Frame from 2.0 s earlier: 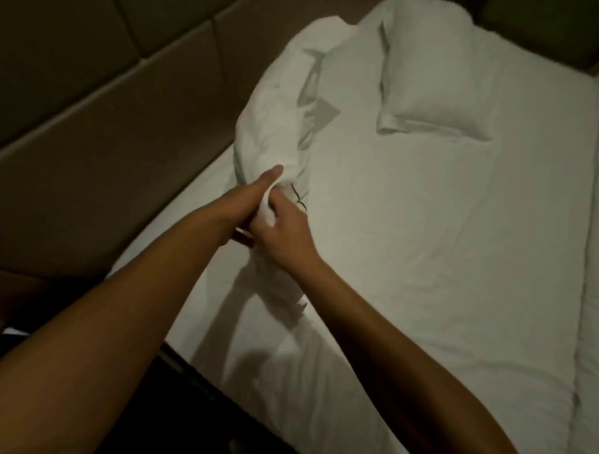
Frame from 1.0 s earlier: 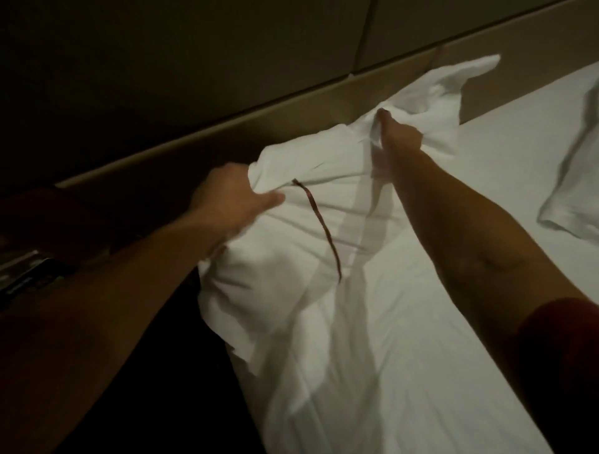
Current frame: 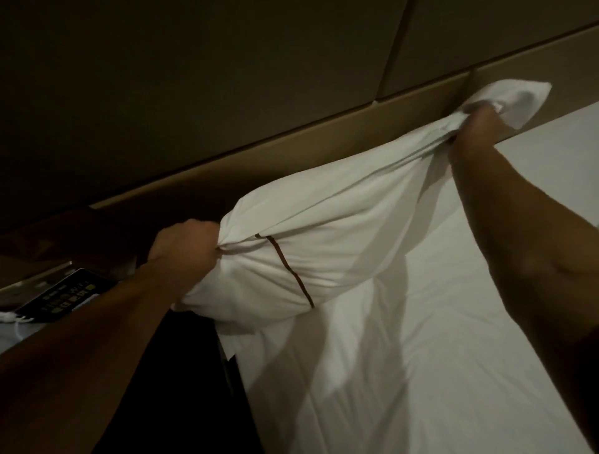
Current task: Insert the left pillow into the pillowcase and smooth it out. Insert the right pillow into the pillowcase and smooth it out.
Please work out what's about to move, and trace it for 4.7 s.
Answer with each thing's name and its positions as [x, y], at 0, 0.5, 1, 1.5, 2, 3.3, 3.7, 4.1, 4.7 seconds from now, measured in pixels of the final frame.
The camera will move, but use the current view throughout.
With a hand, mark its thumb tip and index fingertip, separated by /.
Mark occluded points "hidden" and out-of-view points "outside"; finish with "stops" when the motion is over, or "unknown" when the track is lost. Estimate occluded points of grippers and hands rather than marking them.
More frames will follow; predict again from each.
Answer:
white pillow with brown stripe: [337, 225] [321, 230] [315, 225] [314, 226] [315, 191] stops
left hand: [217, 241]/[210, 238] [186, 248]/[181, 247] [179, 241]/[173, 235] [207, 262]/[190, 217] [175, 359]/[180, 315] unknown
right hand: [468, 112]/[461, 115] [518, 138]/[523, 148] [440, 120]/[435, 123] [425, 177]/[420, 175] [391, 434]/[382, 421] unknown

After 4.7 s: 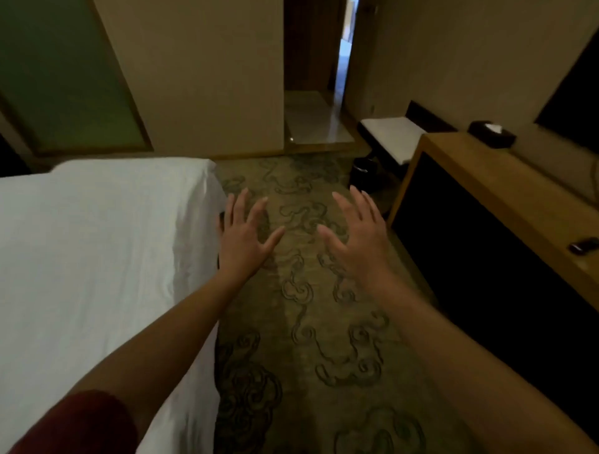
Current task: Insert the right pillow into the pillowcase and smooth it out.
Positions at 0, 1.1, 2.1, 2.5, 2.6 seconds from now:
left hand: [279, 224]/[262, 196] [218, 64]/[209, 53] [81, 35]/[65, 29] outside outside
right hand: [320, 221]/[335, 191] [231, 57]/[229, 46] [94, 24]/[84, 15] [7, 26]/outside outside

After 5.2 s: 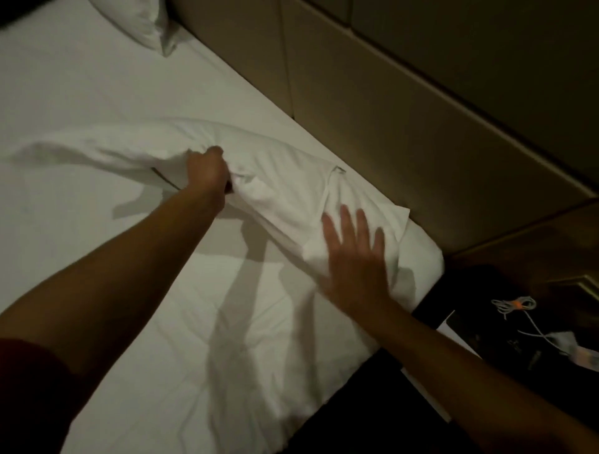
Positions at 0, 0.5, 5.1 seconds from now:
white pillow with brown stripe: [248, 178] [327, 174] [293, 116]
left hand: [217, 150]/[199, 151] [310, 86]/[304, 107] [273, 55]/[250, 55]
right hand: [311, 270]/[327, 214] [520, 198]/[501, 194] [342, 187]/[355, 198]

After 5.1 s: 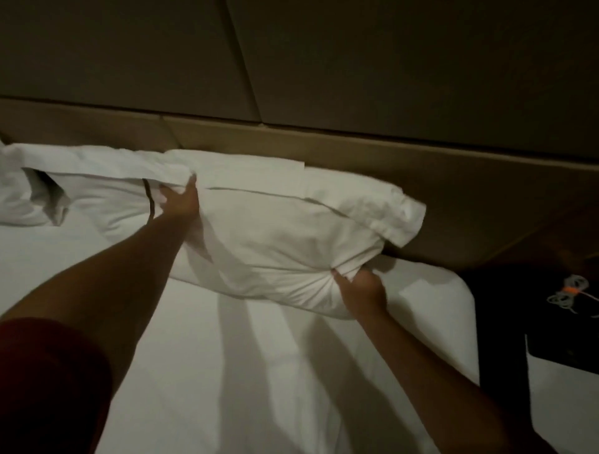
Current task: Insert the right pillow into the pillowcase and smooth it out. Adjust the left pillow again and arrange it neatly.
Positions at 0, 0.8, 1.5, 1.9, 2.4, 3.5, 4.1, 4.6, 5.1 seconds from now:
white pillow with brown stripe: [243, 229] [228, 226] stops
right hand: [333, 270]/[350, 272] outside unknown

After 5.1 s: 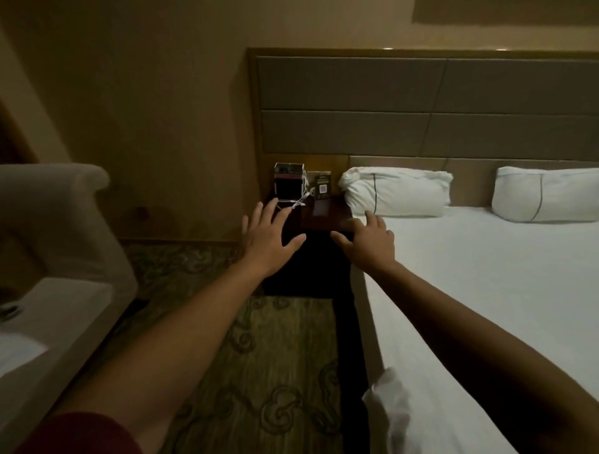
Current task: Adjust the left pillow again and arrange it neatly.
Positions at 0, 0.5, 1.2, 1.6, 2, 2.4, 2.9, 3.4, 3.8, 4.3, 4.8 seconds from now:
white pillow with brown stripe: [397, 192] [397, 192] [397, 192] [391, 192] [388, 207] [387, 214] [391, 205] [391, 209] [392, 211] [394, 209] [435, 216]
left hand: [304, 235]/[289, 210] [324, 161]/[319, 149] [370, 138]/[365, 139] [367, 148]/[360, 159] [359, 163]/[356, 177] [357, 172]/[355, 180] [361, 156]/[357, 162] [349, 178]/[344, 181] [374, 184]/[354, 186] [384, 179]/[365, 183] [421, 184]/[409, 194]
right hand: [333, 235]/[348, 226] [349, 164]/[367, 160] [399, 142]/[415, 145] [414, 150]/[426, 155] [416, 156]/[426, 159] [431, 164]/[432, 172] [450, 162]/[449, 164] [448, 164]/[450, 168] [421, 170]/[421, 179] [443, 161]/[440, 166] [479, 167]/[480, 174]

